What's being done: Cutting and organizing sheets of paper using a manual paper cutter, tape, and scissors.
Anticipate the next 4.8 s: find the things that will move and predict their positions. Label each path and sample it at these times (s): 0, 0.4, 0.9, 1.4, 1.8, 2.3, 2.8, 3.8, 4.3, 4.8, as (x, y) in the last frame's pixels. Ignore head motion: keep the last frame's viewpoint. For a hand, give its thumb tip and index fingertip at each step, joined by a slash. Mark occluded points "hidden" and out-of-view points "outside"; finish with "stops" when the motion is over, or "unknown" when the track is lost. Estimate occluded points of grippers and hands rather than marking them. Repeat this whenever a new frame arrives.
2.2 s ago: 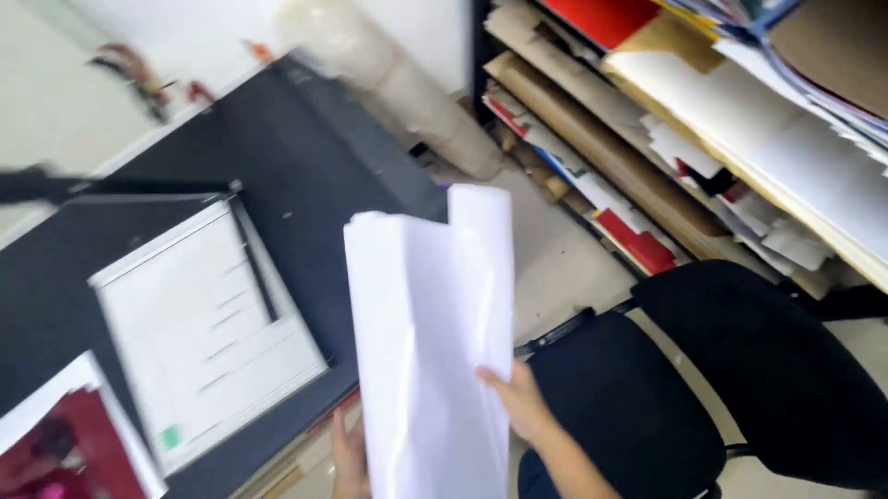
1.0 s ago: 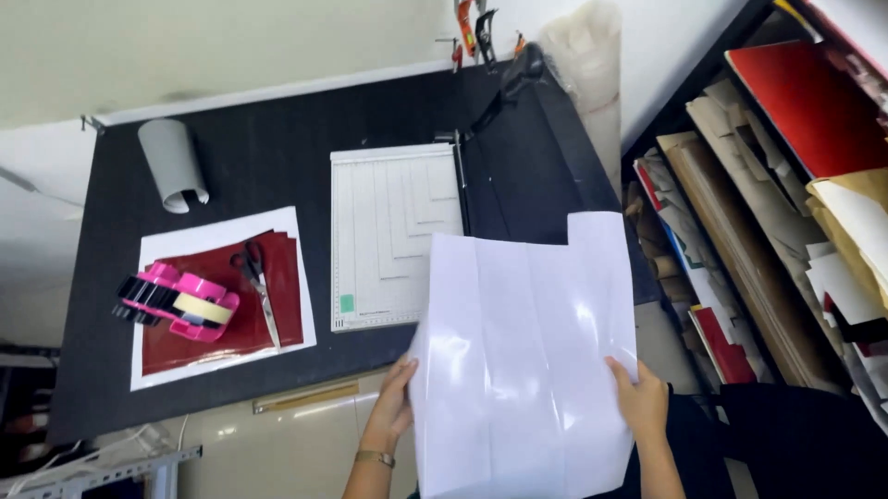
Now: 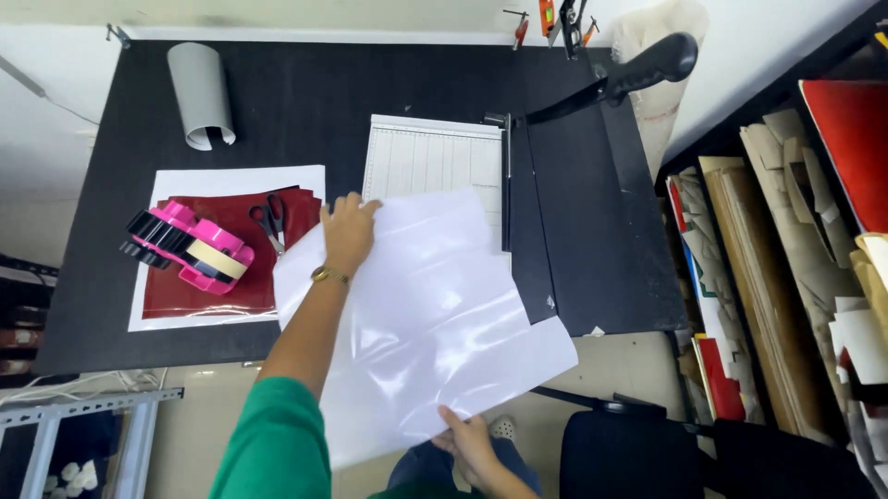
glossy white paper sheet: (416, 326) (420, 247) (414, 220) (411, 223) (413, 219) (411, 214) (408, 212) (417, 220) (416, 232) (407, 221)
paper cutter blade arm with black handle: (610, 86) (610, 86) (610, 86) (605, 120) (523, 274) (515, 299) (514, 285) (586, 200) (581, 205) (601, 138)
left hand: (366, 218)/(378, 203) (458, 218)/(447, 186) (458, 208)/(449, 172) (457, 209)/(448, 173) (461, 208)/(452, 171) (461, 208)/(452, 173) (461, 208)/(450, 173) (432, 159)/(399, 111) (407, 171)/(376, 145) (393, 150)/(364, 125)
right hand: (440, 403)/(444, 401) (407, 329)/(412, 325) (497, 311)/(487, 316) (632, 120)/(644, 104) (518, 364)/(528, 369) (507, 389)/(521, 389) (505, 393)/(520, 390) (614, 211)/(624, 196) (608, 211)/(620, 197) (656, 66)/(657, 83)

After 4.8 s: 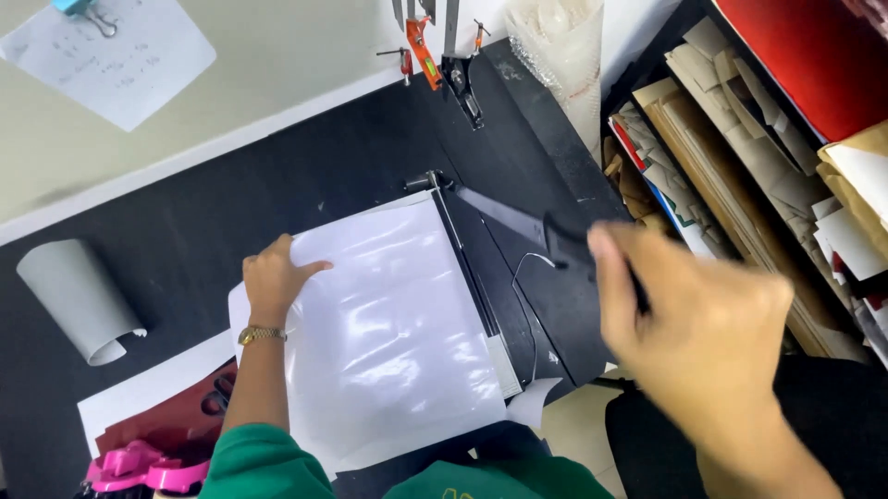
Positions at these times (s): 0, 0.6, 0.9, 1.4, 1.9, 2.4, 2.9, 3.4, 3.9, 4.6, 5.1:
glossy white paper sheet: (377, 333) (362, 300) (357, 302) (357, 294) (351, 290) (348, 290) (352, 295) (367, 342) (377, 353) (466, 341) (487, 307)
paper cutter blade arm with black handle: (552, 236) (545, 194) (548, 217) (541, 335) (512, 327) (509, 325) (541, 315) (540, 212) (553, 186) stops
small white paper scrap with thin tail: (530, 402) (530, 402) (530, 402) (530, 402) (530, 402) (530, 402) (530, 402) (530, 402) (544, 306) hidden hidden
left hand: (331, 266)/(287, 255) (320, 235)/(271, 217) (470, 339)/(454, 294) (485, 348)/(465, 296) (507, 342)/(462, 290) (507, 342)/(461, 291) (506, 344)/(461, 291) (514, 415)/(474, 353) (422, 373)/(377, 350) (488, 397)/(463, 355) (408, 311)/(378, 284)
right hand: (601, 235)/(608, 245) (602, 149)/(620, 215) (603, 197)/(610, 231) (598, 452)/(605, 414) (553, 449)/(567, 446) (550, 445)/(561, 445) (631, 431)/(644, 404) (618, 218)/(654, 180) (535, 323)/(529, 296) (569, 279)/(576, 271) (607, 358)/(616, 348)

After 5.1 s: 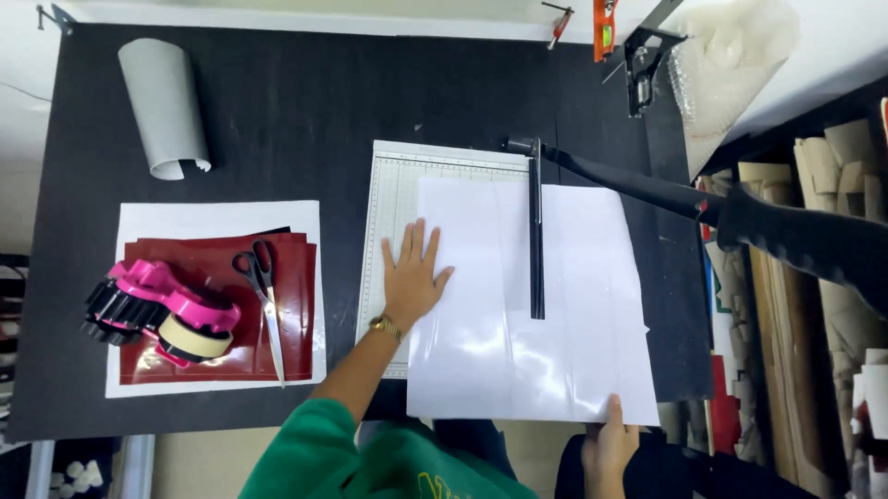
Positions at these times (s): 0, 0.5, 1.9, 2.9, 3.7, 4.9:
glossy white paper sheet: (527, 299) (523, 286) (519, 281) (470, 368) (451, 356) (462, 348)
left hand: (454, 268)/(437, 229) (454, 248)/(438, 207) (462, 271)/(458, 227) (312, 413)/(380, 423) (330, 401)/(324, 405) (370, 314)/(354, 307)
right hand: (616, 398)/(626, 393) (604, 386)/(615, 384) (594, 391)/(621, 378) (582, 451)/(633, 399) (563, 456)/(542, 436) (559, 385)/(559, 389)

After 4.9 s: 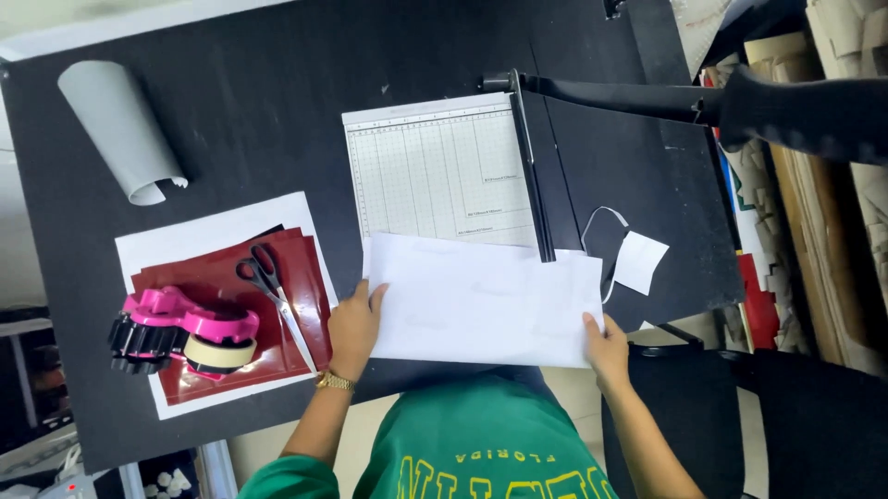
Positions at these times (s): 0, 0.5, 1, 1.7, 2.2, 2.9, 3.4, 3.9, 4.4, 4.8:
glossy white paper sheet: (483, 302) (482, 299) (517, 190) (515, 163) (519, 163) (522, 161) (522, 161) (521, 153) (461, 167) (457, 173)
paper cutter blade arm with black handle: (715, 107) (715, 107) (715, 107) (715, 107) (715, 107) (715, 107) (664, 225) (555, 269) (597, 272) (676, 193)
left hand: (384, 288)/(367, 285) (377, 288)/(357, 279) (415, 190)/(394, 168) (441, 166)/(457, 132) (498, 165)/(483, 128) (495, 171)/(493, 135) (498, 167)/(496, 134) (501, 164)/(498, 131) (498, 165)/(496, 131) (441, 209)/(391, 173)
right hand: (587, 318)/(587, 321) (587, 307)/(593, 306) (622, 184)/(626, 185) (620, 150)/(624, 151) (635, 152)/(637, 154) (725, 88)/(732, 81) (708, 324)/(727, 248) (570, 385)/(576, 376) (634, 378)/(664, 349) (792, 220)/(793, 217)

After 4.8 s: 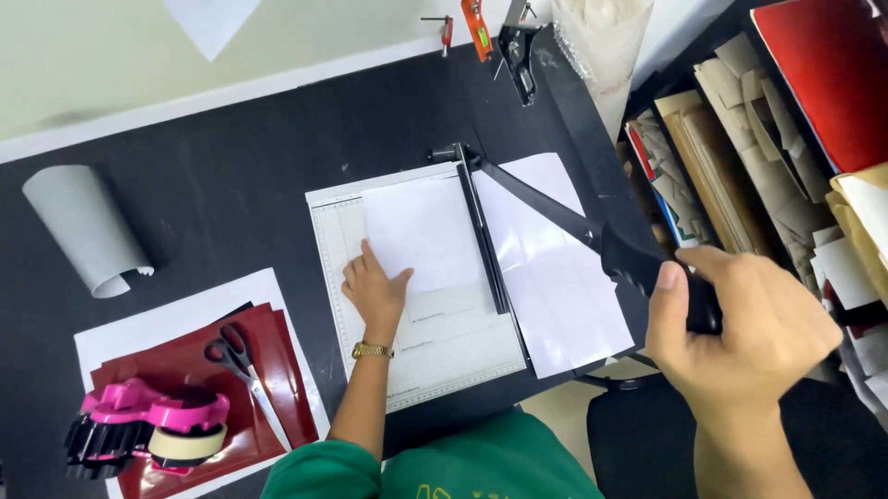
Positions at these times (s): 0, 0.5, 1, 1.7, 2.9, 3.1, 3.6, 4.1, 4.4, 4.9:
glossy white paper sheet: (423, 236) (401, 332) (410, 324) (413, 326) (394, 331) (391, 329) (463, 261) (460, 229) stops
paper cutter blade arm with black handle: (604, 241) (609, 236) (609, 236) (609, 236) (591, 244) (593, 160) (587, 119) (594, 134) (595, 135) (598, 160)
left hand: (411, 269)/(362, 241) (374, 367)/(367, 377) (426, 365)/(405, 320) (426, 309)/(428, 281) (411, 401)/(392, 349) (367, 404)/(387, 352) (441, 307)/(421, 254) (433, 248)/(426, 211) stops
right hand: (681, 259)/(686, 256) (691, 361)/(686, 341) (451, 407)/(444, 363) (462, 405)/(451, 367) (721, 343)/(732, 263) (732, 179)/(677, 134) (741, 101)/(679, 70) (731, 154)/(680, 130) (732, 161)/(681, 136) (685, 165)/(700, 149)

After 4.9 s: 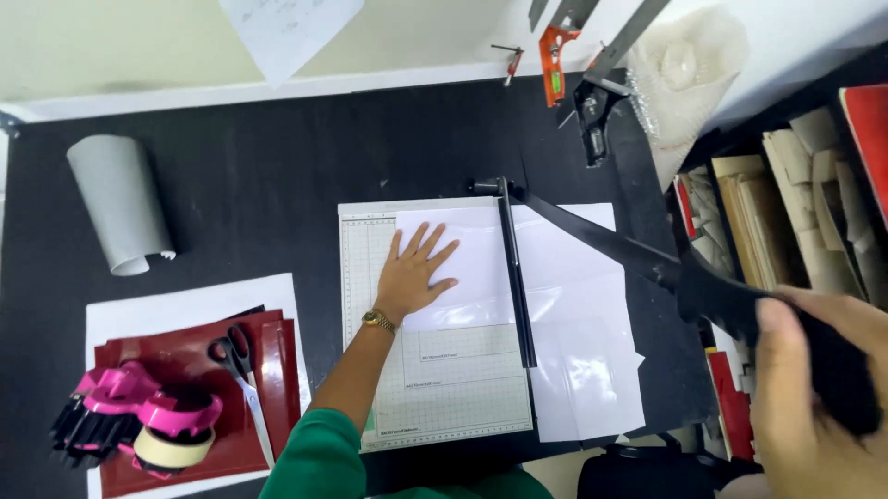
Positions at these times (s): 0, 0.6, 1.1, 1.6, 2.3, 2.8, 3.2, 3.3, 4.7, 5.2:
glossy white paper sheet: (493, 268) (492, 270) (489, 270) (452, 271) (443, 290) (404, 338) (374, 361) (376, 363) (289, 278) (300, 301)
paper cutter blade arm with black handle: (673, 274) (681, 274) (675, 280) (530, 355) (650, 345) (626, 370) stops
long glossy white paper piece: (583, 353) (583, 353) (583, 353) (583, 353) (583, 353) (583, 353) (583, 353) (583, 353) (570, 340) (577, 341)
left hand: (459, 277)/(459, 237) (462, 278)/(461, 237) (464, 278)/(462, 238) (465, 279)/(463, 239) (449, 297)/(447, 255) (382, 351)/(334, 332) (347, 374)/(339, 363) (344, 377)/(338, 360) (294, 317)/(261, 318) (541, 375)/(505, 329)
right hand: (776, 303)/(796, 286) (781, 292)/(800, 285) (770, 324)/(790, 306) (536, 481)/(555, 473) (750, 425)/(742, 403) (618, 263)/(626, 255) unknown

